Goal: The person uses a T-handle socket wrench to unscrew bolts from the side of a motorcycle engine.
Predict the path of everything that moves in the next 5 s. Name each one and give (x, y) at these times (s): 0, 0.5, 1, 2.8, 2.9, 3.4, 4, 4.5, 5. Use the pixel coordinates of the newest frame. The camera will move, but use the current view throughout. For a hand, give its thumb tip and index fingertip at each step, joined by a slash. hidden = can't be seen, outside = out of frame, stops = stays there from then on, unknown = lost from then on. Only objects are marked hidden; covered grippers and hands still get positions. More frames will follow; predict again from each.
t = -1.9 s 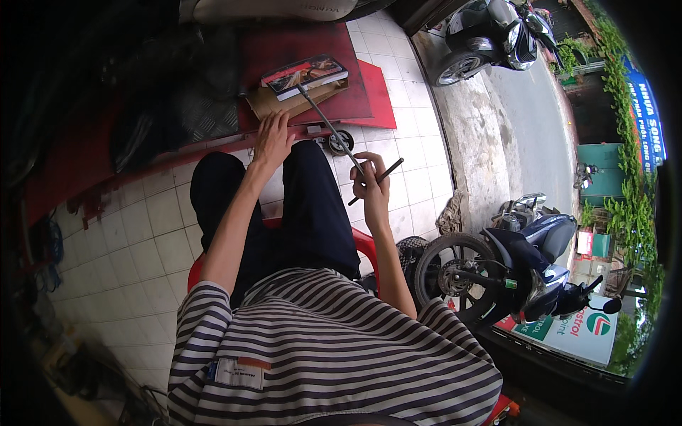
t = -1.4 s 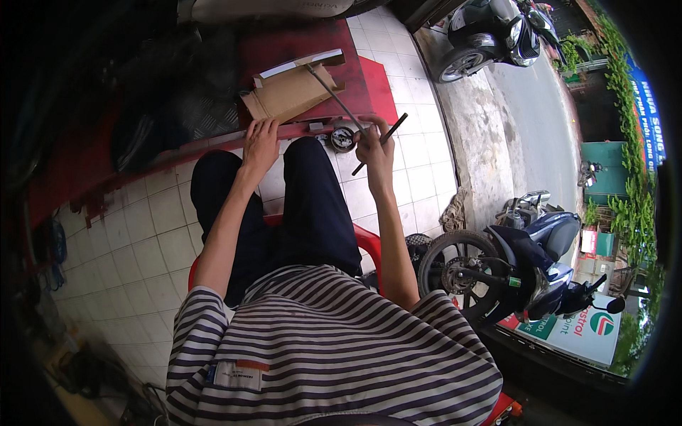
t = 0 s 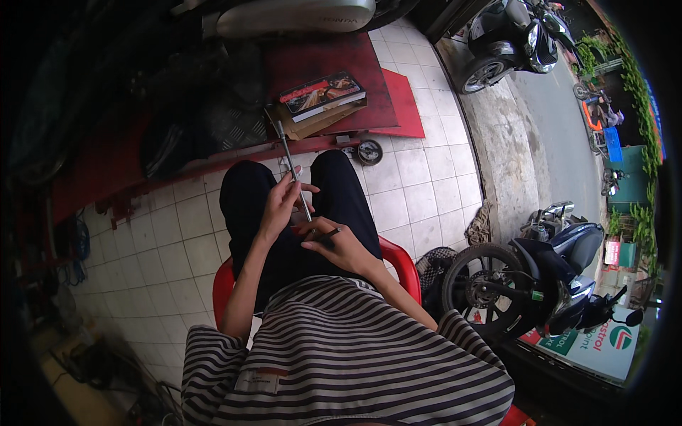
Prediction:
T-handle socket wrench: (297, 186) (291, 173) (295, 134) (272, 58) (271, 56) stops
left hand: (299, 182)/(304, 165) (294, 180)/(299, 162) (301, 138)/(301, 113) (267, 34)/(277, 28) (271, 45)/(287, 40) (266, 55)/(281, 48) (264, 59)/(275, 51) stops
right hand: (306, 246)/(304, 233) (308, 251)/(304, 234) (321, 211)/(320, 202) (280, 101)/(289, 103) (281, 105)/(286, 100) (275, 107)/(287, 84) (325, 100)/(332, 94) (314, 100)/(323, 68) (310, 79)/(315, 58)

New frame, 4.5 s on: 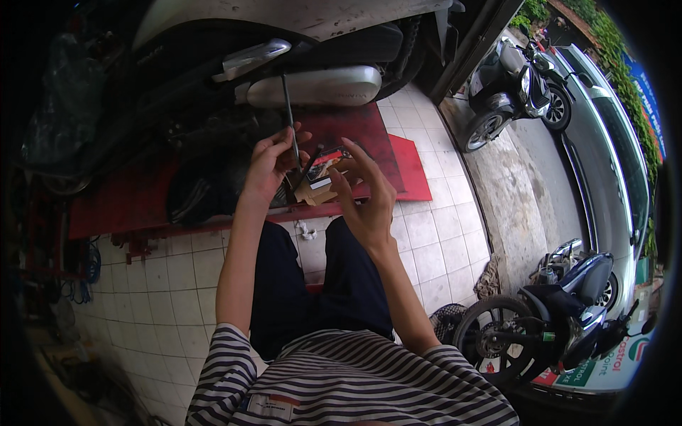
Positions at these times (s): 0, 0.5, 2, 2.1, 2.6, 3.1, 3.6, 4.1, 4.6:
right hand: (333, 173)/(339, 147) (329, 155)/(334, 138) (292, 196)/(289, 179) (288, 199)/(284, 177) (289, 195)/(290, 157) (286, 198)/(287, 153) (279, 199)/(286, 147) (269, 205)/(278, 151) (322, 183)/(326, 159)

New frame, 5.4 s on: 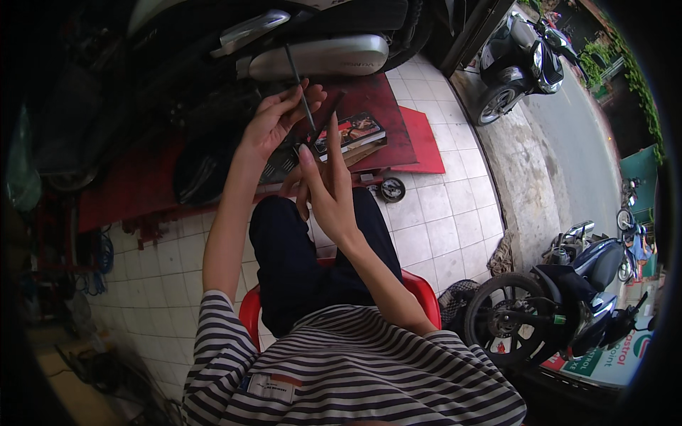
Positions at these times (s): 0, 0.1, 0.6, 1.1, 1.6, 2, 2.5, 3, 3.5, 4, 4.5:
right hand: (308, 154)/(328, 117) (286, 163)/(297, 119) (308, 168)/(305, 147) (284, 167)/(281, 143) (294, 163)/(306, 128) (328, 145)/(339, 116) (310, 163)/(333, 128) (310, 163)/(347, 131) (313, 171)/(331, 146) (303, 160)/(316, 121) (285, 152)/(273, 124)

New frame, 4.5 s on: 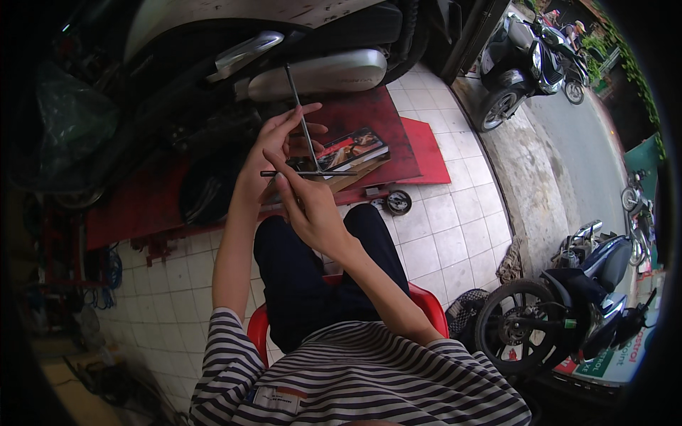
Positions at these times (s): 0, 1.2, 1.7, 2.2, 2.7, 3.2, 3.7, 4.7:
T-handle socket wrench: (305, 126) (302, 125) (302, 125) (300, 131) (304, 128) (300, 183) (298, 270) (300, 261)
left hand: (301, 106)/(318, 108) (294, 104)/(309, 108) (296, 105)/(308, 106) (293, 109)/(306, 109) (296, 107)/(309, 106) (299, 170)/(310, 173) (294, 261)/(297, 262) (296, 253)/(302, 255)
right hand: (284, 178)/(271, 150) (292, 197)/(290, 172) (275, 200)/(278, 168) (309, 199)/(291, 183) (337, 182)/(360, 152) (353, 126)/(346, 129) (288, 65)/(308, 56) (284, 63)/(294, 58)

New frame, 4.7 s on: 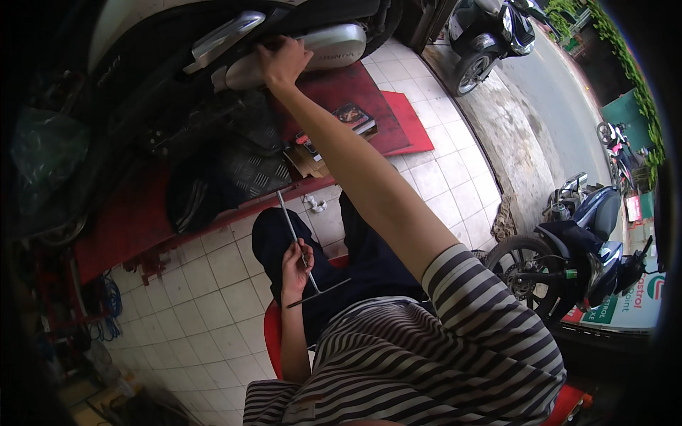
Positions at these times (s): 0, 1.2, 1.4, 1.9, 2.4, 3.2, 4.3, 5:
T-handle socket wrench: (300, 250) (308, 185) (325, 146) (307, 98) (300, 100) (291, 107) (289, 101) (279, 106)
left hand: (295, 243)/(302, 244) (301, 190)/(304, 184) (283, 182)/(283, 178) (234, 118)/(238, 119) (270, 87)/(273, 89) (285, 92)/(292, 89) (299, 95)/(305, 89) (284, 94)/(295, 91)
right hand: (256, 48)/(265, 42) (362, 217)/(354, 215) (367, 194)/(360, 198) (339, 133)/(334, 138) (323, 139)/(321, 136) (279, 196)/(284, 147) (297, 176)/(297, 130) (311, 161)/(322, 115)

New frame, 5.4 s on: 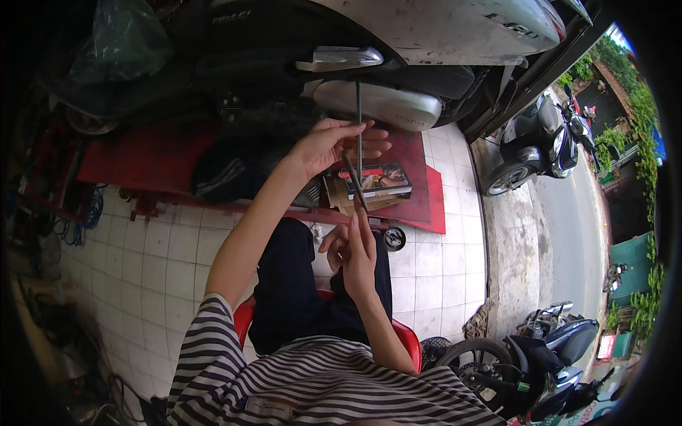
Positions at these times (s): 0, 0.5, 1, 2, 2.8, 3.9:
T-handle socket wrench: (359, 144) (366, 143) (360, 152) (381, 236) (392, 237) (409, 246)
left hand: (363, 125)/(374, 128) (370, 128)/(380, 131) (362, 130)/(373, 134) (372, 94)/(367, 80) (355, 77)/(350, 71) (341, 212)/(337, 204)
right hand: (356, 218)/(355, 194) (330, 217)/(331, 190) (410, 224)/(403, 207) (403, 276)/(386, 281) (407, 277)/(391, 280) (408, 283)/(404, 271)

